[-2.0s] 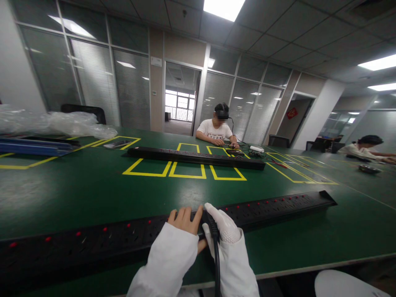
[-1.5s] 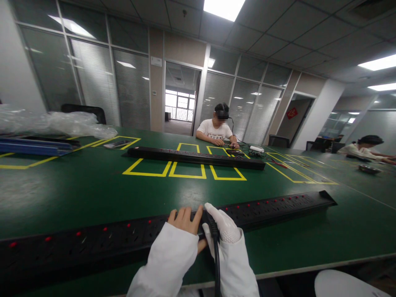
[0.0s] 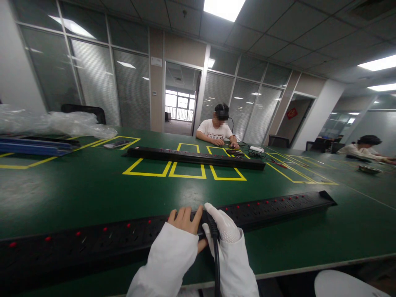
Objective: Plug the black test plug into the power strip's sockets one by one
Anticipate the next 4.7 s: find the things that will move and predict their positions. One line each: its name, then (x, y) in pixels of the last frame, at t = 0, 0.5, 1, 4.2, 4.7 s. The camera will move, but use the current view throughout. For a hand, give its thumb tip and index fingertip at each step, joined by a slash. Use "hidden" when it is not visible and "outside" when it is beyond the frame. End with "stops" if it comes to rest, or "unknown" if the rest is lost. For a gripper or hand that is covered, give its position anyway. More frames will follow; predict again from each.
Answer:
left hand: (201, 233)/(201, 206) (200, 233)/(201, 205) (201, 230)/(201, 204) (208, 234)/(201, 207) (218, 229)/(206, 211)

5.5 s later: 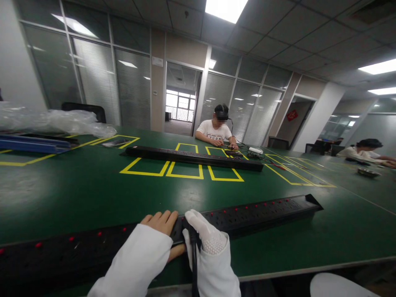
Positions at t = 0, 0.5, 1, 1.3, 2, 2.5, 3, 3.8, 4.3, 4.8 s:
left hand: (181, 239)/(178, 218) (181, 239)/(178, 211) (182, 238)/(180, 210) (182, 238)/(182, 209) (179, 239)/(183, 209) (181, 240)/(184, 210) (180, 241)/(183, 210) (177, 237)/(182, 212) stops
right hand: (190, 233)/(188, 213) (188, 227)/(187, 212) (187, 229)/(187, 216) (191, 236)/(188, 216) (191, 240)/(190, 215) (191, 239)/(190, 216) (196, 238)/(188, 218) (195, 238)/(189, 216) (198, 238)/(190, 218) (196, 241)/(189, 218)

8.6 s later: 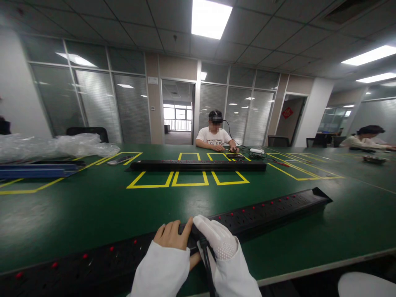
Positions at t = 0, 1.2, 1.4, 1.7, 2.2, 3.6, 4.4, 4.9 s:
right hand: (209, 245)/(198, 223) (207, 244)/(197, 223) (209, 243)/(197, 223) (209, 244)/(197, 223) (210, 244)/(197, 223) (198, 233)/(193, 221) unknown

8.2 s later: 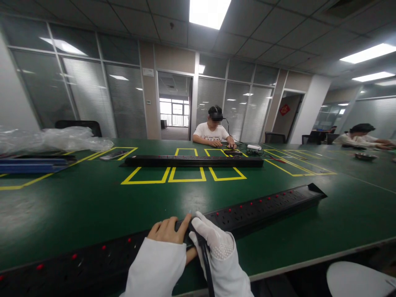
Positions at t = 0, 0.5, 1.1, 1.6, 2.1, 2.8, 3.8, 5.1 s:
black test plug with cable: (197, 230) (197, 229) (196, 226) (195, 226) (195, 231) (196, 229) (195, 225) (219, 198)
right hand: (194, 233)/(192, 215) (196, 234)/(191, 217) (193, 231)/(189, 212) (187, 219)/(190, 211) (190, 225)/(193, 220) (189, 223)/(192, 219) (186, 222)/(187, 217) (207, 200)/(206, 199)

